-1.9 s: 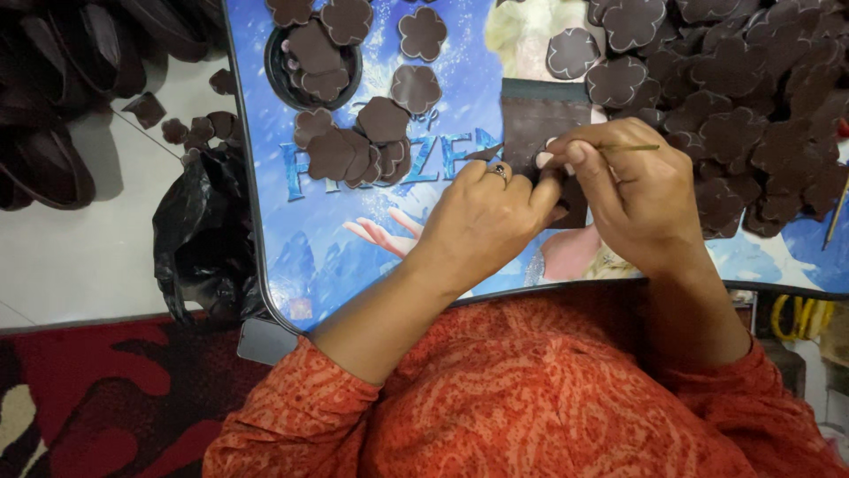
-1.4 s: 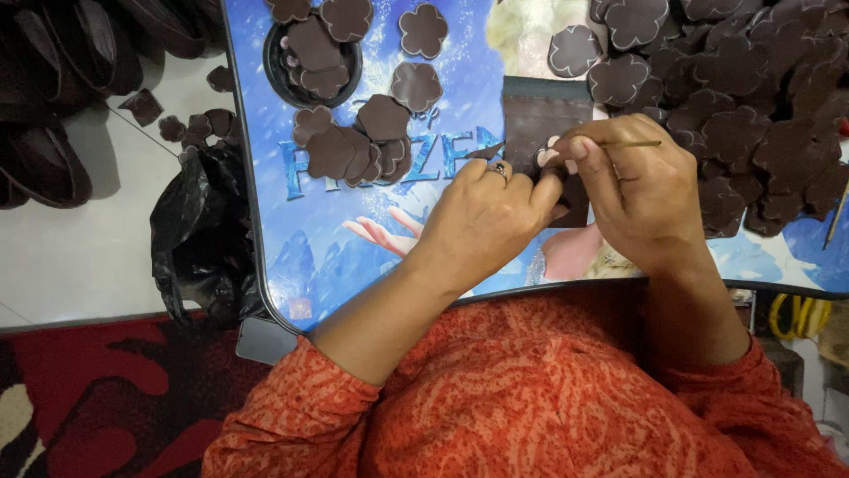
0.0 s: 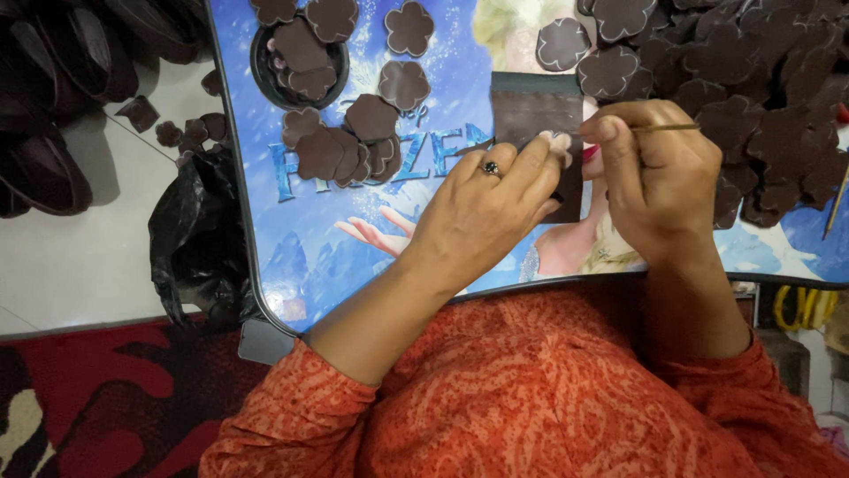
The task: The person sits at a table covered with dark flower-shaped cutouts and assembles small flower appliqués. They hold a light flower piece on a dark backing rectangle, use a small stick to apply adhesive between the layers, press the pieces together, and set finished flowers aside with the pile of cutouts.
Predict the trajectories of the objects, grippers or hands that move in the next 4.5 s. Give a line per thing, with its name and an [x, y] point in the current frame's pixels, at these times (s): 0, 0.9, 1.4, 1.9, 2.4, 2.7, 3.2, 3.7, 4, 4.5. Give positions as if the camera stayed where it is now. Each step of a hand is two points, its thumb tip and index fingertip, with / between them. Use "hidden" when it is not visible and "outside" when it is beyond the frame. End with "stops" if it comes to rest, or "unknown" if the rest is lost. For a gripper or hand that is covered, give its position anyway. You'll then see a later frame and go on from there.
thin yellow stick: [643, 129] [634, 136] [642, 148] [614, 160] [615, 158] [611, 163] [606, 165] [609, 160] [598, 161] [596, 165]
left hand: [548, 201]/[554, 149] [547, 208]/[556, 147] [529, 182]/[559, 140] [521, 178]/[555, 143] [525, 174]/[556, 141] [527, 177]/[557, 144] [527, 175]/[558, 142] [521, 143]/[556, 70] [530, 145]/[553, 68] [533, 146]/[553, 80]
right hand: [603, 115]/[590, 141] [601, 125]/[593, 140] [598, 137]/[590, 159] [576, 157]/[582, 167] [576, 154]/[580, 169] [567, 158]/[572, 170] [567, 160]/[569, 174] [563, 151]/[558, 164] [553, 154]/[552, 165] [553, 158]/[557, 165]

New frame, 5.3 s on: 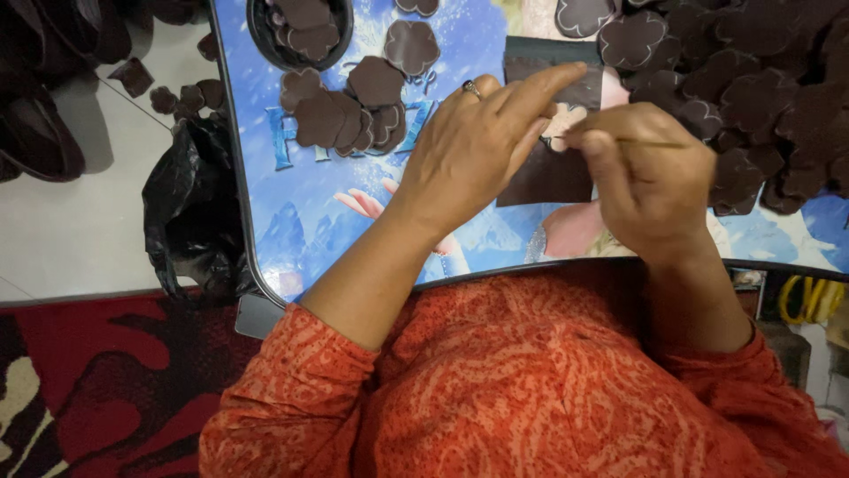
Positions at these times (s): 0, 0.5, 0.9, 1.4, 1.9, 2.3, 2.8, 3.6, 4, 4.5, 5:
light flower-shaped template: [564, 125] [539, 114] [532, 77] [534, 84] [575, 126] [564, 139] [544, 151] [570, 140] [595, 124] [562, 126] [562, 126]
thin yellow stick: [629, 141] [771, 131] [670, 123] [579, 125] [592, 139] [602, 150] [563, 192] [591, 166] [663, 147] [765, 120] [769, 134]
dark brown leather cutout: [411, 46] [411, 46] [411, 46] [411, 46] [411, 46] [411, 46] [461, 81] [527, 127] [535, 144] stops
left hand: [547, 127]/[575, 60] [555, 127]/[552, 90] [521, 89]/[518, 57] [521, 93]/[520, 60] [560, 132]/[559, 113] [518, 85]/[498, 49] [421, 48]/[413, 43] [506, 158]/[517, 102] [527, 182]/[511, 126] [523, 175]/[521, 116] [531, 167]/[524, 115]
right hand: [596, 126]/[583, 141] [727, 106]/[674, 125] [665, 114]/[647, 101] [553, 135]/[581, 110] [741, 118]/[773, 78] [570, 141]/[581, 127] [539, 172]/[545, 143] [572, 150]/[585, 124] [614, 127]/[623, 109] [716, 111]/[744, 80] [712, 138]/[753, 123]

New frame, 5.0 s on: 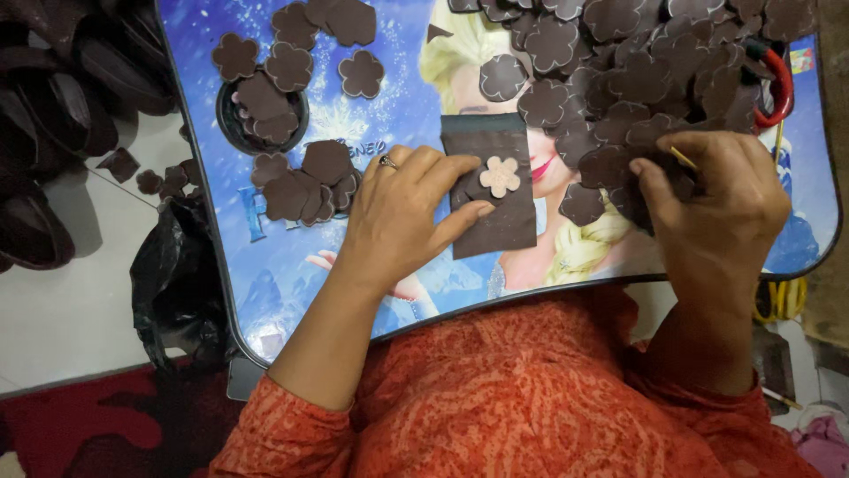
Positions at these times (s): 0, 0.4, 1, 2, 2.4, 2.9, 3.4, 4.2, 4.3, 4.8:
light flower-shaped template: [500, 175] [500, 175] [500, 175] [500, 175] [500, 175] [551, 179] [515, 176] [488, 195] stops
thin yellow stick: [685, 159] [676, 287] [588, 236] [560, 203] [569, 192] [571, 177] [560, 180] [542, 185] [541, 186] [561, 190]
dark flower cutout with white outline: [649, 154] [637, 190] [531, 206] [284, 156] [188, 137] [188, 137] [188, 137] hidden hidden hidden
left hand: [486, 209]/[472, 165] [498, 215]/[504, 192] [489, 224]/[513, 236] [118, 126]/[33, 96] [452, 187]/[444, 142] [480, 205]/[480, 151] [490, 222]/[474, 182] [466, 224]/[471, 185] [464, 220]/[469, 184] [482, 217]/[472, 190]
right hand: [640, 167]/[669, 152] [646, 218]/[663, 218] [546, 205]/[575, 198] [539, 189]/[553, 183] [542, 179]/[556, 172] [533, 168]/[545, 157] [542, 174]/[547, 156] [511, 193]/[510, 173] [510, 192]/[507, 171] [529, 195]/[529, 168]

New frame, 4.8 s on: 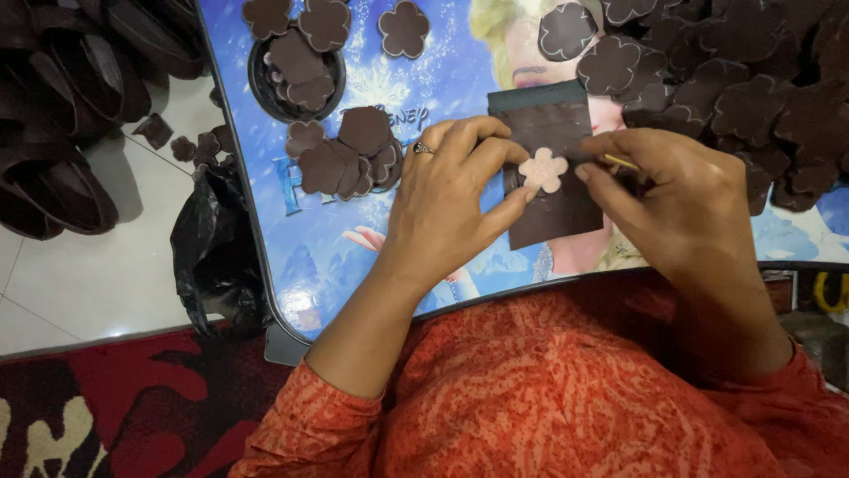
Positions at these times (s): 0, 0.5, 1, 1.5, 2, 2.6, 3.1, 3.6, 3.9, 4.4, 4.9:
thin yellow stick: [622, 163] [601, 181] [599, 182] [600, 181] [613, 178] [604, 181] [604, 182] [602, 180] [621, 174] [660, 163] [603, 174]
left hand: [528, 192]/[518, 162] [525, 192]/[518, 160] [524, 195]/[520, 160] [520, 193]/[517, 158] [520, 192]/[520, 159] [514, 177]/[519, 157] [518, 182]/[518, 157] [527, 186]/[533, 156] [526, 189]/[545, 166] [538, 204]/[543, 174] [533, 207]/[540, 187]
right hand: [583, 169]/[586, 138] [554, 197]/[571, 154] [553, 195]/[573, 153] [556, 193]/[574, 152] [578, 180]/[578, 150] [563, 186]/[572, 153] [563, 186]/[572, 154] [562, 185]/[574, 153] [650, 155]/[633, 159] [641, 156]/[615, 170] [565, 165]/[554, 165]

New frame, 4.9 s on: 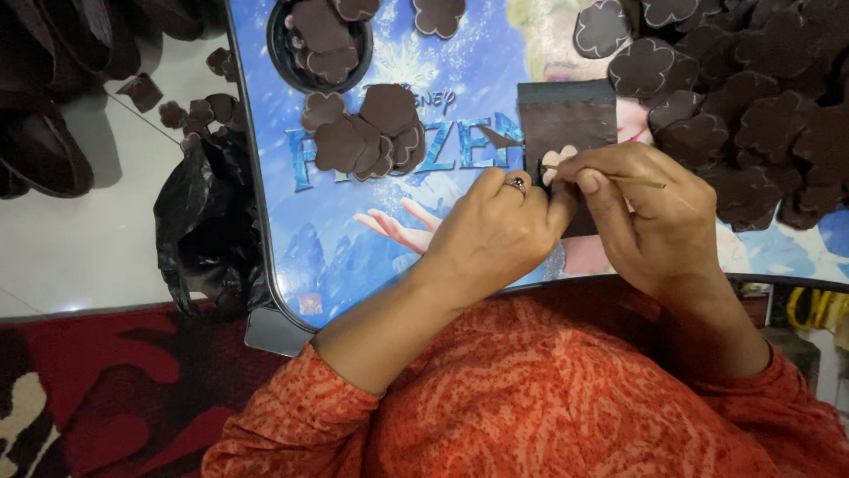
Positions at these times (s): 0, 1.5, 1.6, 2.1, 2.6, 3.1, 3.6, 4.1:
thin yellow stick: [620, 178] [622, 165] [621, 165] [635, 162] [639, 170] [650, 184] [645, 179] [633, 191]
left hand: [541, 207]/[550, 187] [543, 208]/[552, 179] [542, 209]/[552, 178] [543, 206]/[558, 175] [544, 197]/[563, 159] [541, 199]/[566, 157] [546, 197]/[562, 163] [552, 187]/[572, 162]
right hand: [582, 166]/[570, 165] [595, 152]/[589, 156] [595, 152]/[589, 156] [608, 142]/[600, 150] [616, 155]/[606, 162] [621, 169]/[613, 181] [622, 165]/[615, 175] [610, 183]/[604, 188]

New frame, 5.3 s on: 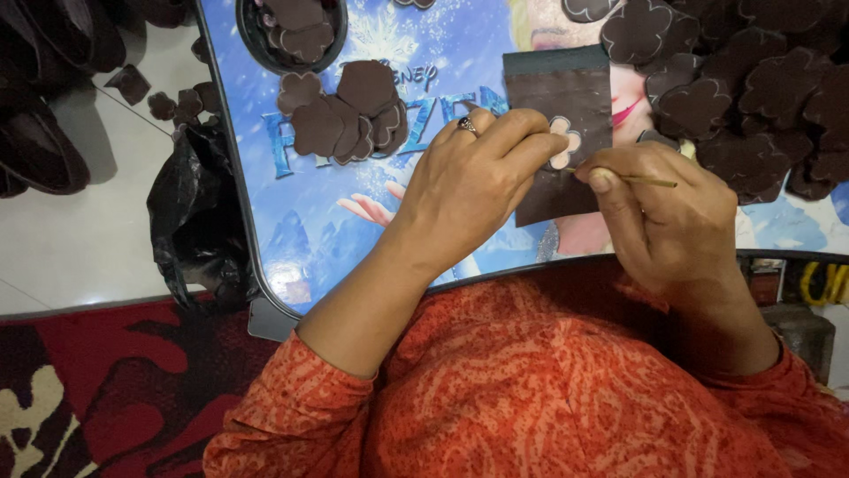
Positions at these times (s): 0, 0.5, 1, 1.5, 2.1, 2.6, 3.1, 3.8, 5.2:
light flower-shaped template: [560, 141] [560, 140] [561, 140] [563, 139] [557, 137] [559, 136] [560, 137] [557, 138] [509, 123]
thin yellow stick: [622, 178] [624, 180] [604, 177] [612, 177] [603, 161] [601, 151] [606, 149] [622, 137] [601, 115]
dark brown leather cutout: [561, 142] [561, 142] [561, 142] [561, 142] [561, 142] [561, 142] [561, 142] [561, 142] [582, 122]
left hand: [536, 163]/[561, 138] [535, 160]/[555, 141] [530, 153]/[553, 139] [531, 153]/[551, 140] [540, 191]/[537, 181] [541, 192]/[547, 164] [542, 191]/[546, 165] [549, 193]/[552, 164] [491, 123]/[494, 98]
right hand: [593, 164]/[589, 167] [591, 162]/[585, 168] [575, 169]/[570, 166] [580, 166]/[577, 166] [564, 153]/[556, 156] [572, 139]/[564, 149] [569, 135]/[562, 146] [588, 121]/[582, 130] [563, 133]/[585, 105]

